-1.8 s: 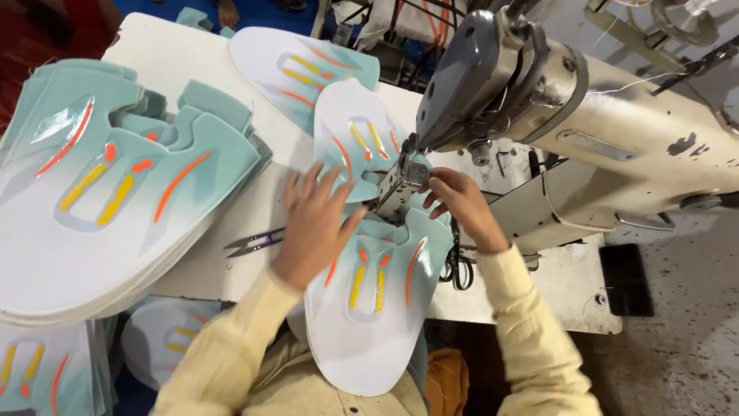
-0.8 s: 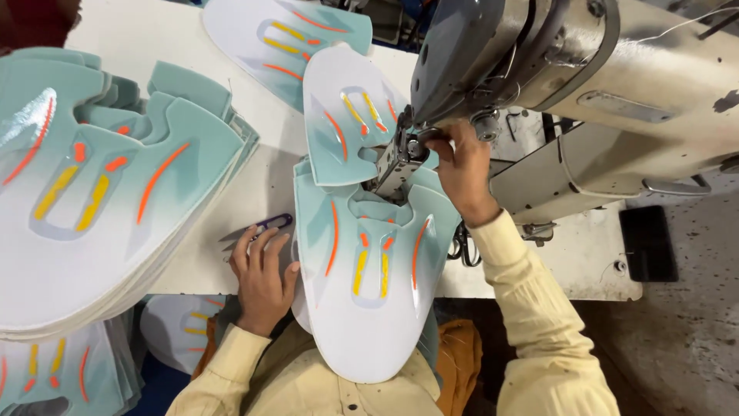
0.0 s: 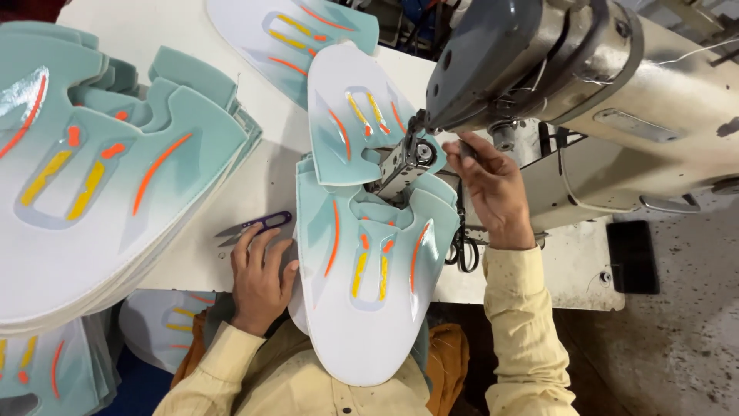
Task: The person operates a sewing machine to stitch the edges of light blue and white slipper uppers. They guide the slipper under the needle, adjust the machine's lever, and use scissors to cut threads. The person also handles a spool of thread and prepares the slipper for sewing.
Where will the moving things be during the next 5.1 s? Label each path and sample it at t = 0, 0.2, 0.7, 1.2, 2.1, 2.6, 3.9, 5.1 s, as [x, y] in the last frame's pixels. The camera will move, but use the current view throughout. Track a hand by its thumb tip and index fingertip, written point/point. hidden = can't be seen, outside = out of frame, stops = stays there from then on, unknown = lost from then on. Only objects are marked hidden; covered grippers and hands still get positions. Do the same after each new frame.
small metal bobbin cover: [466, 149] [458, 144] hidden hidden hidden [479, 259] [464, 255] [464, 255]
left hand: [297, 259]/[286, 241] [296, 258]/[286, 240] [294, 256]/[283, 238] [293, 256]/[282, 240] [294, 257]/[284, 240] [299, 252]/[289, 232] [291, 265]/[265, 245] [292, 261]/[263, 240]
right hand: [468, 155]/[462, 136] [469, 144]/[453, 139] [444, 132]/[437, 147] [442, 134]/[435, 136] [425, 147]/[428, 134] [476, 259]/[484, 264] [577, 187]/[567, 192] [595, 186]/[577, 184]

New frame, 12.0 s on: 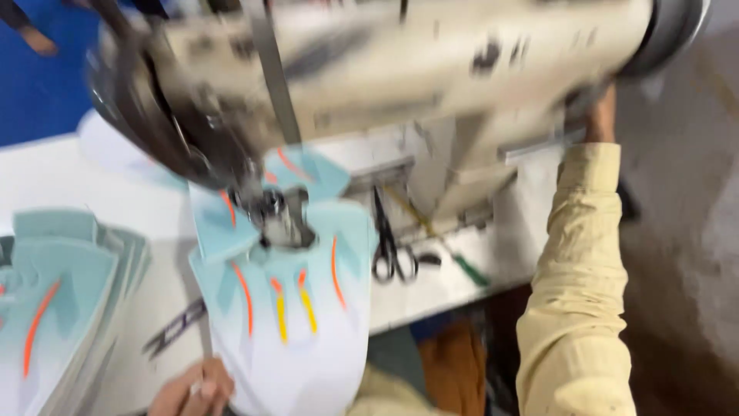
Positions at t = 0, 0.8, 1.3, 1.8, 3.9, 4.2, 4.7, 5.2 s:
purple thread snips: [177, 327] [177, 327] [177, 327] [177, 327] [543, 199] [348, 302] [326, 300] [402, 245]
bobbin of white thread: hidden outside outside outside hidden [278, 322] [290, 322] [267, 329]
loose white thread: hidden outside outside hidden hidden hidden [226, 344] [221, 360]
left hand: [205, 382]/[215, 394] outside outside outside unknown
right hand: [590, 65]/[588, 62] [428, 260]/[431, 238] [423, 228]/[420, 220] [333, 313]/[309, 306] [533, 196]/[526, 210] [328, 309]/[333, 313] [299, 318]/[304, 304] [389, 246]/[393, 232]

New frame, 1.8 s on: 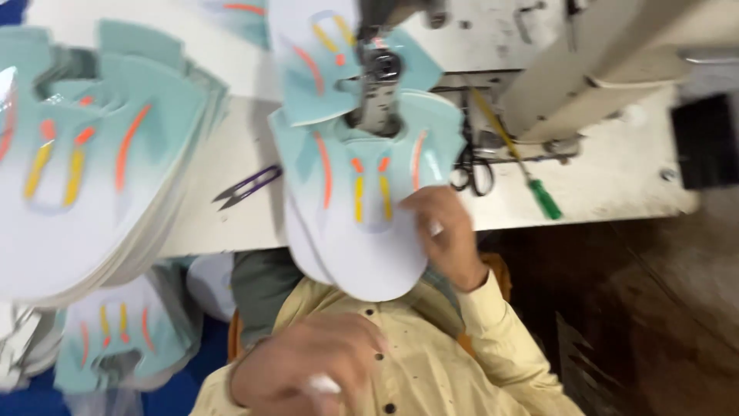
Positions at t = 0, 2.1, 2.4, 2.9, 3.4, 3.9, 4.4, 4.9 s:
purple thread snips: [248, 186] [656, 153] [450, 206] [427, 198] [504, 165] [460, 171] stops
bobbin of white thread: [322, 384] hidden [390, 203] [397, 208] [370, 211] [390, 202] [385, 205] [380, 211]
loose white thread: hidden hidden hidden [337, 212] [317, 231] [336, 220] [308, 223] [324, 253]
right hand: [423, 216]/[406, 202] [644, 148]/[629, 162] [431, 207]/[429, 213] [398, 210]/[402, 198] [490, 164]/[497, 150] [387, 204]/[378, 191] [381, 213]/[384, 200] [380, 219]/[383, 206]

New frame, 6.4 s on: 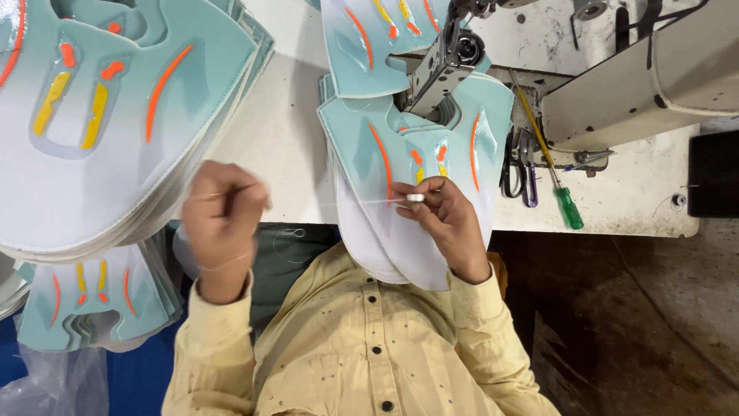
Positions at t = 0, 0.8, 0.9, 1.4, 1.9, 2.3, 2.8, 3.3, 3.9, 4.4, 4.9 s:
bobbin of white thread: [415, 198] [425, 209] [439, 201] [443, 200] [449, 190] [445, 205] [428, 196] [446, 190] [446, 193] [418, 209] [437, 193]
loose white thread: [266, 205] hidden hidden hidden [304, 187] [309, 189] [314, 191] [320, 193] [331, 183] hidden hidden
left hand: [256, 188]/[248, 195] [410, 232]/[404, 188] [367, 215]/[371, 189] [224, 195]/[244, 185] [24, 207]/[55, 222] [376, 216]/[387, 193] [312, 196]/[327, 163] [31, 212]/[45, 229] [37, 194]/[46, 227] [373, 217]/[379, 194] [252, 182]/[255, 163]
right hand: [418, 203]/[418, 193] [426, 216]/[432, 200] [433, 212]/[439, 197] [438, 211]/[444, 196] [446, 201]/[451, 189] [441, 215]/[448, 197] [428, 209]/[434, 189] [440, 201]/[450, 187] [441, 203]/[449, 189] [418, 219]/[423, 200] [433, 205]/[441, 190]

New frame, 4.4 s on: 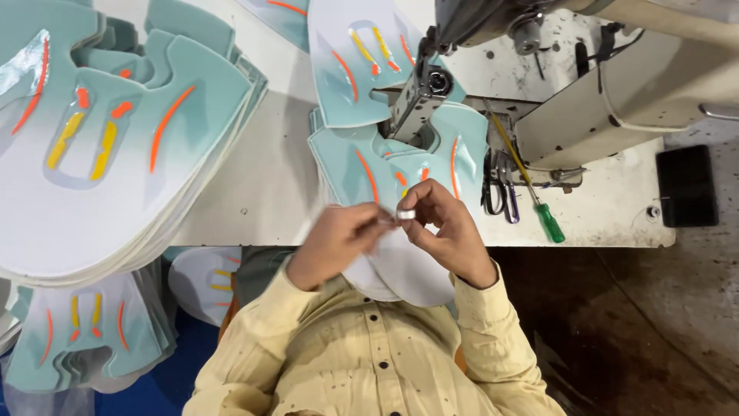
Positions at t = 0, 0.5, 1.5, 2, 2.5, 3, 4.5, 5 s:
purple thread snips: [509, 194] [509, 194] [509, 194] [509, 194] [509, 194] [509, 194] [413, 166] [407, 160]
bobbin of white thread: [406, 215] [424, 201] [434, 69] [426, 78] [433, 83] stops
loose white thread: hidden hidden [349, 273] [364, 282] [401, 322] [354, 227] [263, 281] [248, 292]
left hand: [366, 227]/[372, 206] [255, 194]/[259, 177] [356, 312]/[359, 311] [388, 314]/[388, 315] [433, 336]/[430, 335] [331, 147]/[347, 137] [251, 314]/[254, 314] [215, 326]/[218, 324]
right hand: [407, 225]/[411, 207] [421, 212]/[427, 198] [440, 77]/[442, 70] [443, 100]/[433, 83] [454, 116]/[438, 116] [407, 253]/[388, 240] [420, 148]/[407, 170] [415, 139]/[399, 161]

